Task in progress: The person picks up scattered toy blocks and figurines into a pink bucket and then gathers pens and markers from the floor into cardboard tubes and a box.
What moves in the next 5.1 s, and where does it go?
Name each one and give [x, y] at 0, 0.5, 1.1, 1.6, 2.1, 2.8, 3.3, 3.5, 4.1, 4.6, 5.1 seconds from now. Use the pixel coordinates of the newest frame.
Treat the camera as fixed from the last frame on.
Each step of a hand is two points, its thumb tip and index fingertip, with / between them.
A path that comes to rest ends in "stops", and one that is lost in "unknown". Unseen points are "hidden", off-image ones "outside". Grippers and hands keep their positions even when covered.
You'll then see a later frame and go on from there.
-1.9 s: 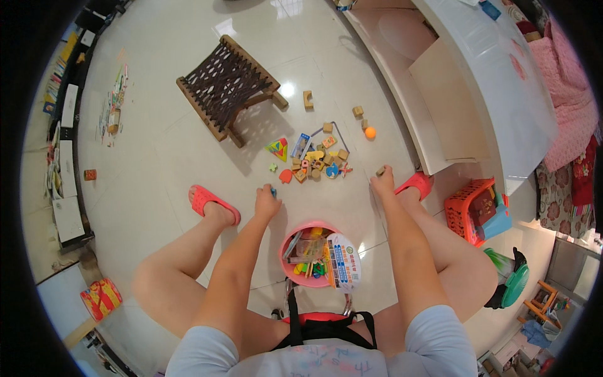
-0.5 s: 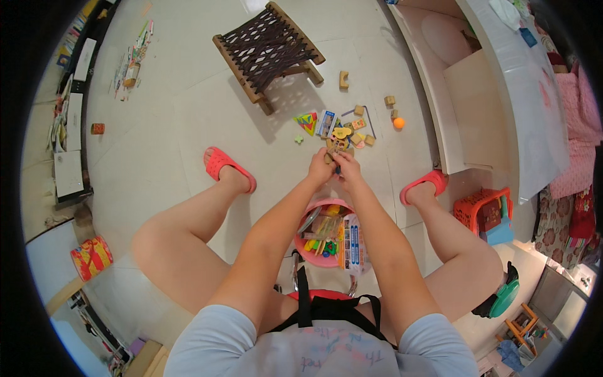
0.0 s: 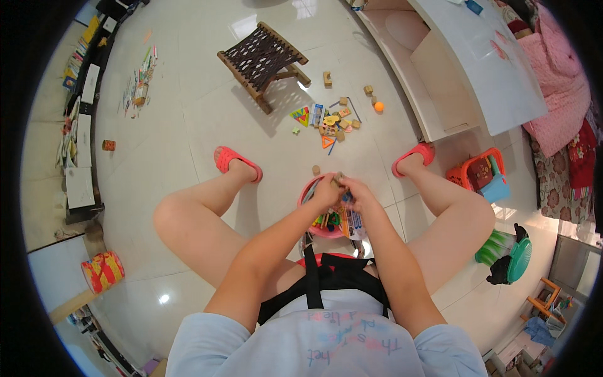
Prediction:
orange plastic triangle: [327, 141] [327, 141] [327, 141] [327, 141] [327, 141] [327, 141] [327, 141] [325, 147] [329, 151] [331, 155] [331, 155]
yellow wooden figure: [331, 120] [331, 120] [331, 120] [331, 120] [331, 120] [331, 120] [331, 120] [326, 127] [329, 135] [348, 181] [335, 206]
blue wooden figure: [345, 197] [337, 220] stops
wooden cube block: [317, 170] [317, 170] [317, 170] [317, 170] [317, 170] [315, 175] [312, 147] [317, 143] [323, 145] hidden hidden
left hand: [344, 188]/[337, 176] [330, 205]/[325, 193] [325, 198]/[327, 182] [331, 205]/[326, 187] [331, 199]/[322, 178] [314, 179]/[305, 175] [314, 152]/[309, 146] [321, 148]/[316, 136] [330, 150]/[321, 136] [344, 187]/[337, 174] [332, 212]/[322, 201]
right hand: [340, 177]/[339, 179] [348, 193]/[353, 191] [341, 193]/[344, 191] [341, 198]/[343, 196] [345, 192]/[346, 191] [346, 150]/[353, 141] [334, 138]/[334, 118] [333, 146]/[331, 129] [332, 151]/[334, 139] [346, 192]/[351, 181] [334, 212]/[336, 205]

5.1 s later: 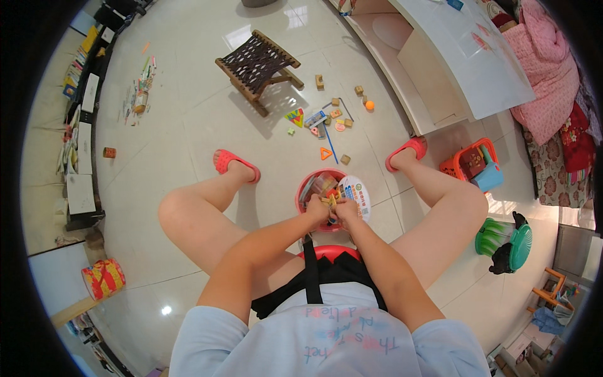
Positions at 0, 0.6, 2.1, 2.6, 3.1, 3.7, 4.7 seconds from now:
small blue and white box: [316, 119] [316, 119] [317, 124] [318, 124] [320, 126] [315, 137] [324, 187]
blue straw: [332, 148] [332, 148] [335, 125] [339, 118] [337, 125] [340, 130] hidden
left hand: [330, 207]/[319, 197] [322, 195]/[320, 193] [316, 138]/[319, 128] [320, 137]/[317, 129] [322, 137]/[312, 127] [316, 146]/[307, 133] [325, 200]/[319, 179]
right hand: [332, 208]/[334, 201] [342, 188]/[343, 187] [342, 132]/[345, 132] [349, 118]/[350, 116] [352, 127]/[357, 125] [353, 139]/[356, 137] [351, 191]/[347, 187]

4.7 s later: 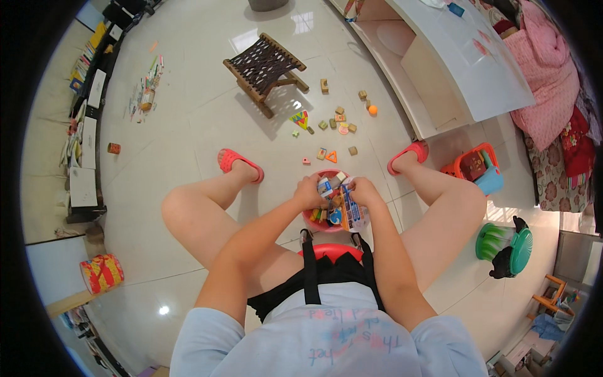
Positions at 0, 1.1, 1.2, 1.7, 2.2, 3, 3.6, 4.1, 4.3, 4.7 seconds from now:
small blue and white box: [324, 188] [315, 208] stops
orange plastic triangle: [332, 156] [332, 156] [332, 156] [330, 157] [328, 158] [330, 159] [332, 159] [337, 193] hidden hidden
small green star toy: [296, 134] [296, 134] [296, 134] [296, 134] [296, 134] [304, 144] [321, 156] hidden hidden hidden
left hand: [325, 201]/[319, 181] [295, 174]/[290, 168] [295, 174]/[290, 168] [324, 167]/[315, 156] [324, 162]/[321, 155] [304, 152]/[301, 145] [322, 164]/[321, 158] [323, 206]/[323, 196] [317, 199]/[317, 192] [313, 170]/[312, 164]
right hand: [351, 192]/[347, 189] [356, 163]/[362, 155] [355, 164]/[361, 155] [333, 167]/[334, 152] [331, 163]/[332, 157] [318, 151]/[318, 149] [331, 171]/[331, 166] [337, 202]/[338, 192] [340, 191]/[341, 184] [347, 165]/[348, 158]

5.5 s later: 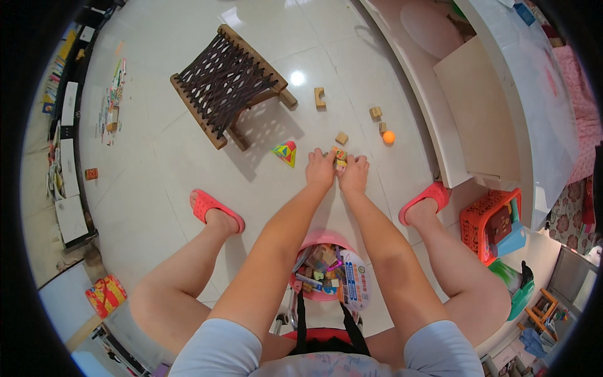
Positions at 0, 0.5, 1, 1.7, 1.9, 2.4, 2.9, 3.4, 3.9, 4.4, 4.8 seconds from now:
pink toy bucket: [321, 266] [321, 266] [321, 266] [323, 257] [323, 239] [325, 222] stops
wooden cube block: [376, 112] [376, 112] [376, 112] [376, 112] [376, 112] [376, 112] [376, 112] [373, 112] [377, 136] [381, 161] [370, 177]
wooden cube block: [341, 138] [341, 138] [341, 138] [341, 138] [341, 138] [341, 138] [341, 138] [340, 136] [333, 144] [324, 154] hidden
round pink and yellow toy: [340, 167] [343, 194] [336, 259] [337, 232] [337, 232] [337, 232] [337, 232] [337, 232] [337, 232] [337, 232] hidden
green-printed wooden block: [313, 184] [310, 198] [319, 272] hidden hidden hidden hidden hidden hidden hidden hidden
olive wooden block: [320, 183] [313, 197] hidden hidden hidden hidden hidden hidden hidden hidden hidden
left hand: [333, 171]/[332, 154] [313, 202]/[312, 192] [316, 271]/[325, 259] [297, 234]/[299, 245] [290, 212]/[295, 223] [292, 179]/[285, 179] [341, 166]/[330, 140] [337, 157]/[343, 139] [326, 159]/[327, 147] [328, 166]/[322, 149] [323, 231]/[326, 210]
right hand: [341, 172]/[348, 159] [343, 197]/[347, 188] [336, 268]/[330, 257] [357, 230]/[350, 236] [365, 211]/[358, 220] [375, 181]/[377, 186] [373, 137]/[384, 126] [371, 122]/[374, 111] [367, 130]/[369, 120] [377, 161]/[379, 157] [343, 206]/[346, 198]

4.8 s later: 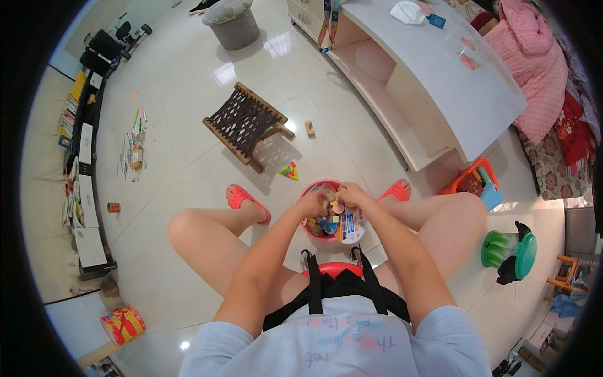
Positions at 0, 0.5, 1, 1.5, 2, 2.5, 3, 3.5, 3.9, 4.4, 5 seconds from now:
colorful pyramid puzzle: [289, 171] [289, 171] [289, 171] [295, 174] [291, 184] [294, 186] [295, 183] [300, 188] [285, 184] [319, 213] [315, 219]
wooden arch block: [309, 128] [309, 128] [309, 128] [320, 140] [335, 177] [340, 213] stops
wooden cube block: [354, 175] [345, 190] hidden hidden hidden hidden hidden hidden hidden hidden hidden
left hand: [326, 213]/[326, 200] [296, 190]/[295, 190] [297, 187]/[287, 183] [301, 179]/[292, 171] [292, 187]/[291, 182] [290, 192]/[286, 189] [292, 189]/[292, 174] [301, 195]/[298, 185] [292, 187]/[281, 184] [319, 217]/[311, 204] [300, 212]/[299, 214]
right hand: [338, 197]/[339, 192] [349, 196]/[350, 195] [325, 159]/[323, 151] [322, 157]/[319, 150] [339, 186]/[338, 184] [341, 225]/[342, 218] [315, 209]/[315, 207] [326, 206]/[325, 204] [353, 199]/[354, 195] [353, 207]/[366, 200] [349, 219]/[355, 215]

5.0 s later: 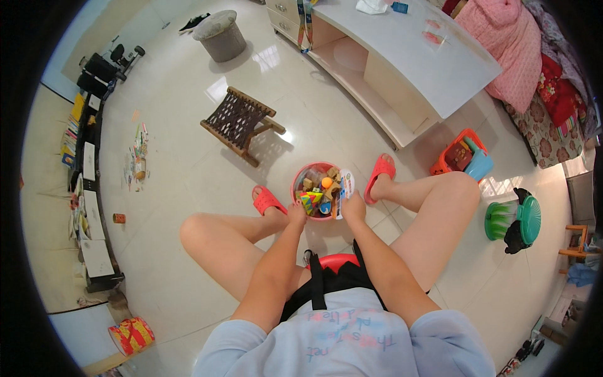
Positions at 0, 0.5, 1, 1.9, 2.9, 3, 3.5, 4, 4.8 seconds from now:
pink toy bucket: [318, 191] [323, 191] [346, 183] [424, 193] [450, 175] stops
left hand: [300, 199]/[299, 202] [308, 205]/[304, 201] [334, 204]/[327, 196] [370, 202]/[365, 198] [371, 194]/[369, 192] [370, 191]/[369, 189] [336, 178]/[337, 176] [301, 183]/[300, 180] [245, 151]/[239, 151]
right hand: [346, 198]/[352, 195] [367, 191]/[365, 192] [354, 210]/[353, 213] [405, 207]/[407, 209] [408, 189]/[408, 190] [392, 190]/[391, 191] [349, 178]/[347, 175] [312, 179]/[310, 177] [302, 161]/[300, 160]

